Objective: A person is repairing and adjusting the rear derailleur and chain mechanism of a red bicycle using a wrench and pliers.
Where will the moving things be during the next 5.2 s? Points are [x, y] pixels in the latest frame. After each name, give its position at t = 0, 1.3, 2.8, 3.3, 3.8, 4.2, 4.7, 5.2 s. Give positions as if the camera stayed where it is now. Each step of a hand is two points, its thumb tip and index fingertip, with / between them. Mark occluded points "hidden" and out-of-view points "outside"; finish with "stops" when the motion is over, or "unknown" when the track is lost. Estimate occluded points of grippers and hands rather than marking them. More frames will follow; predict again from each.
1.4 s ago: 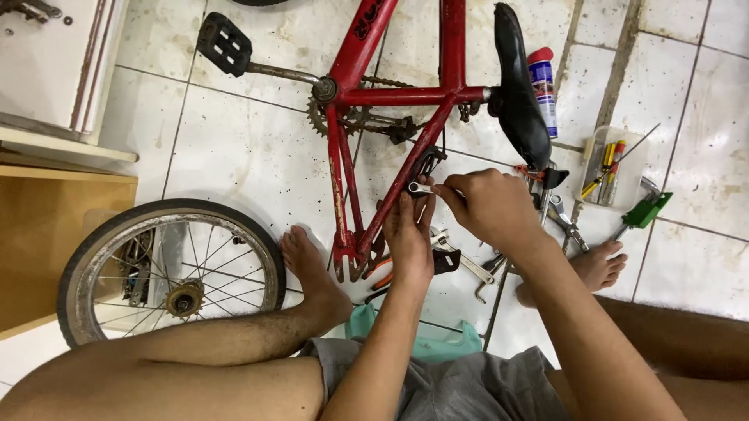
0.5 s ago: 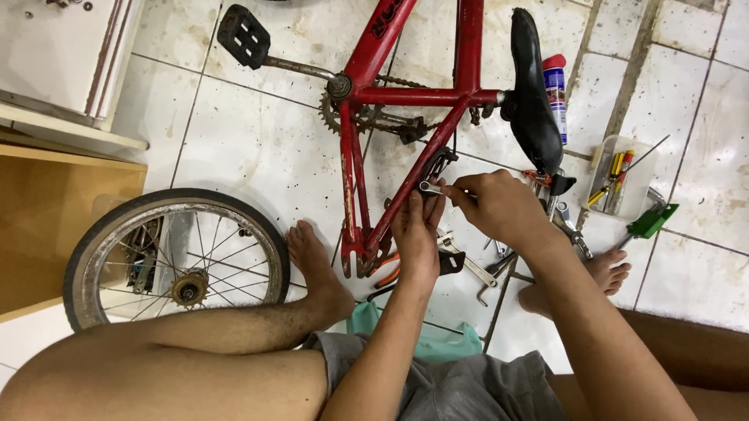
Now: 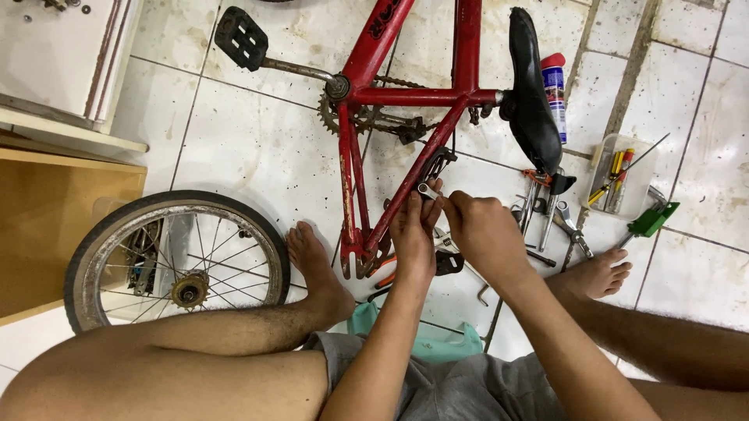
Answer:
silver combination wrench: [444, 202] [447, 203] [444, 203] [428, 213] [430, 206] [458, 199] [450, 202] [451, 197]
left hand: [417, 193]/[425, 182] [427, 201]/[418, 178] [440, 195]/[420, 187] [436, 197]/[422, 189] [433, 194]/[426, 185] [436, 193]/[427, 176] [440, 189]/[444, 204] [434, 196]/[439, 202]
right hand: [452, 205]/[453, 214] [449, 203]/[450, 224] [443, 203]/[441, 224] [428, 200]/[417, 224] [426, 198]/[425, 229] [455, 191]/[455, 221] [448, 196]/[451, 227] [447, 194]/[453, 225]

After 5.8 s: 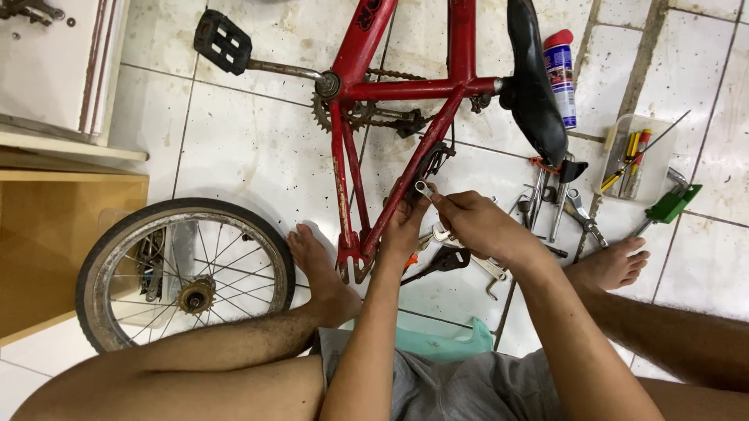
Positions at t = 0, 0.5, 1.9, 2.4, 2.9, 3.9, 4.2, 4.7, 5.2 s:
silver combination wrench: [440, 203] [439, 202] [421, 217] [442, 193] [444, 193] [442, 199] stops
left hand: [430, 194]/[435, 186] [424, 202]/[431, 201] [430, 206]/[424, 205] [429, 193]/[429, 193] [427, 196]/[427, 210] [427, 197]/[426, 205] [432, 198]/[429, 199] [427, 197]/[429, 207] [430, 192]/[422, 179]
right hand: [436, 196]/[448, 228] [439, 197]/[448, 230] [421, 215]/[423, 242] [447, 196]/[446, 197] [442, 193]/[443, 202] [436, 199]/[440, 209] [441, 201]/[443, 217] [437, 204]/[441, 220] [443, 198]/[449, 223]

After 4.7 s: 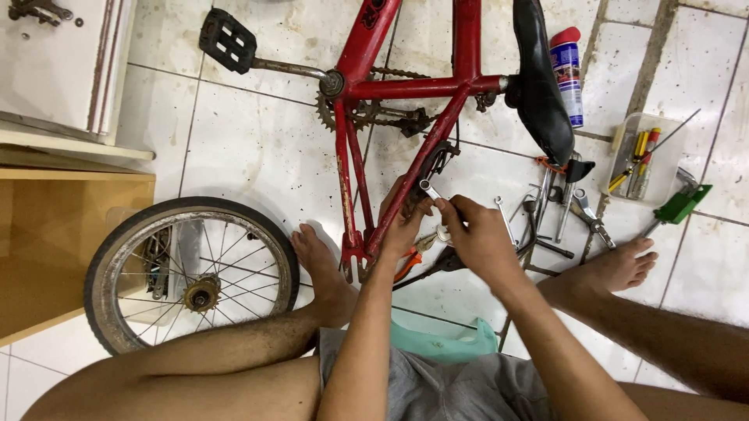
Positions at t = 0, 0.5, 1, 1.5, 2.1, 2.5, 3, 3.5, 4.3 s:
silver combination wrench: [444, 205] [446, 200] [445, 202] [429, 210] [450, 204] [471, 189] [460, 189] [465, 193] [488, 194]
left hand: [431, 197]/[433, 207] [434, 192]/[426, 179] [434, 189]/[425, 184] [426, 197]/[431, 180] [431, 191]/[427, 185] [439, 200]/[431, 186] [441, 203]/[439, 194] [442, 195]/[437, 184] [424, 201]/[430, 193]
right hand: [441, 204]/[445, 220] [447, 198]/[453, 223] [440, 200]/[443, 227] [422, 209]/[412, 237] [436, 196]/[439, 229] [455, 186]/[456, 191] [444, 193]/[441, 190] [446, 192]/[443, 191] [474, 194]/[475, 195]

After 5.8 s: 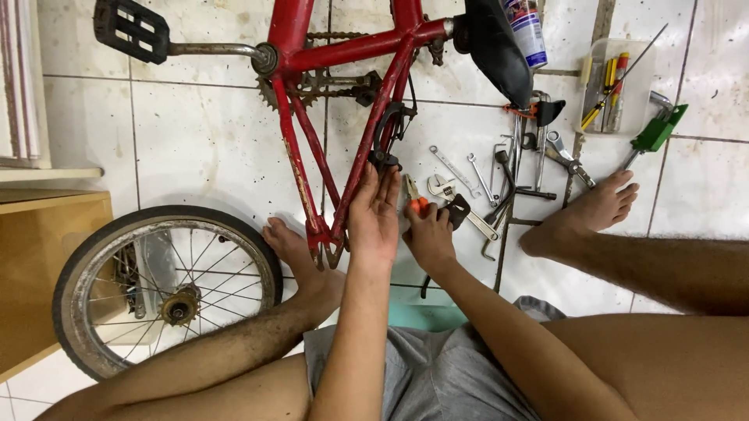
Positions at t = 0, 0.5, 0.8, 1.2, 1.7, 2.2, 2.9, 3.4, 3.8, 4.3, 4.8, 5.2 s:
silver combination wrench: [454, 171] [454, 171] [454, 171] [454, 171] [454, 171] [454, 171] [454, 171] [454, 171] [454, 171] [454, 171] [445, 171] [444, 143]
orange-handled pliers: [418, 206] [415, 192] [423, 183] [401, 211] [393, 207] [392, 214] [399, 210] [402, 205] [399, 204] [394, 208] [390, 208] [383, 211]
left hand: [371, 174]/[377, 166] [372, 173]/[375, 165] [372, 170]/[375, 163] [378, 157]/[369, 167] [381, 153]/[373, 174] [386, 157]/[379, 173] [375, 170]/[388, 155] [392, 209]/[400, 204] [341, 196]/[347, 209] [406, 225]/[402, 256] [408, 225]/[408, 243] [402, 228]/[400, 249]
right hand: [409, 233]/[410, 215] [424, 212]/[421, 203] [423, 221]/[417, 191] [397, 257]/[402, 249] [383, 229]/[386, 240] [389, 242]/[391, 258] [392, 227]/[407, 250] [393, 217]/[389, 234] [400, 212]/[387, 222] [446, 178]/[413, 212] [464, 174]/[460, 168] [441, 153]/[440, 152]

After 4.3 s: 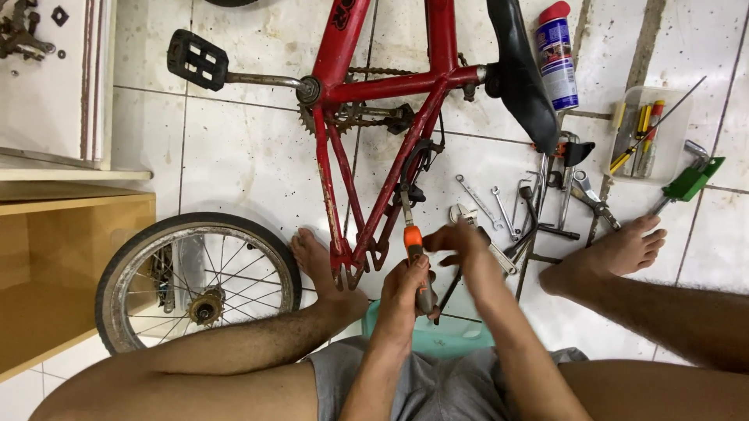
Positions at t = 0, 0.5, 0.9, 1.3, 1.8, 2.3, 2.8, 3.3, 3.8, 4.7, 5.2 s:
silver combination wrench: [477, 201] [466, 202] [466, 180] [422, 184] [412, 184] [415, 202] [416, 182] [437, 174] stops
orange-handled pliers: [413, 242] [408, 242] [401, 244] [391, 249] [393, 249] [394, 251] [393, 247] [391, 250] [396, 251] [419, 252] [416, 248]
left hand: [423, 259]/[417, 287] [425, 260]/[423, 275] [419, 262]/[415, 281] [413, 264]/[410, 280] [413, 265]/[409, 279] [421, 264]/[416, 272] [412, 261]/[409, 275] [403, 268]/[404, 279] [383, 254]/[396, 239] [413, 281]/[414, 288] [426, 273]/[421, 281]
right hand: [465, 218]/[430, 246] [484, 207]/[481, 201] [463, 189]/[462, 187] [426, 191]/[420, 175] [417, 188]/[417, 181] [417, 218]/[423, 222] [419, 189]/[419, 184] [411, 190]/[443, 194] [413, 185]/[437, 199] [418, 178]/[441, 195] [416, 181]/[435, 193]

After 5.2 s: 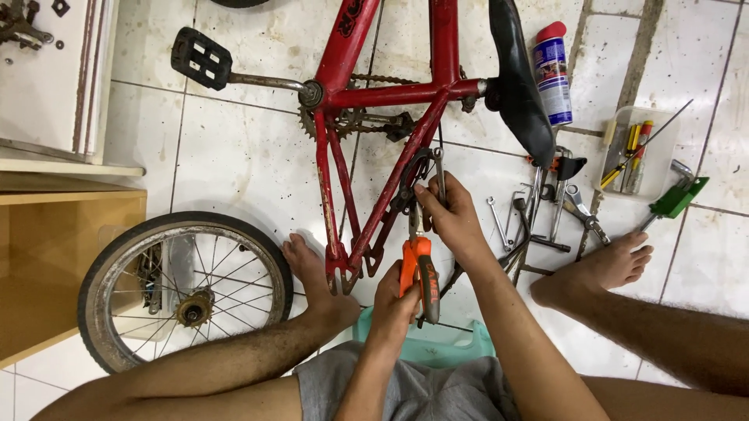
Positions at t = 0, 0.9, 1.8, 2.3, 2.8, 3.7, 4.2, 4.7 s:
silver combination wrench: [441, 184] [441, 198] [459, 199] [462, 198] [476, 213] [485, 206] stops
orange-handled pliers: [417, 253] [414, 255] [431, 263] stops
silver adjustable wrench: [476, 255] [476, 255] [476, 255] [476, 255] [476, 255] [483, 238] [445, 279] [425, 275]
left hand: [425, 278]/[419, 286] [424, 261]/[404, 269] [401, 241]/[409, 220] [398, 215]/[399, 205] [400, 208]/[408, 193] [396, 206]/[406, 190] [394, 210]/[405, 195] [399, 202]/[406, 198]
right hand: [418, 187]/[436, 199] [419, 196]/[412, 197] [422, 198]/[418, 199] [422, 196]/[419, 196] [471, 219]/[476, 212] [463, 226]/[476, 223] [436, 242]/[435, 232] [424, 240]/[417, 242]

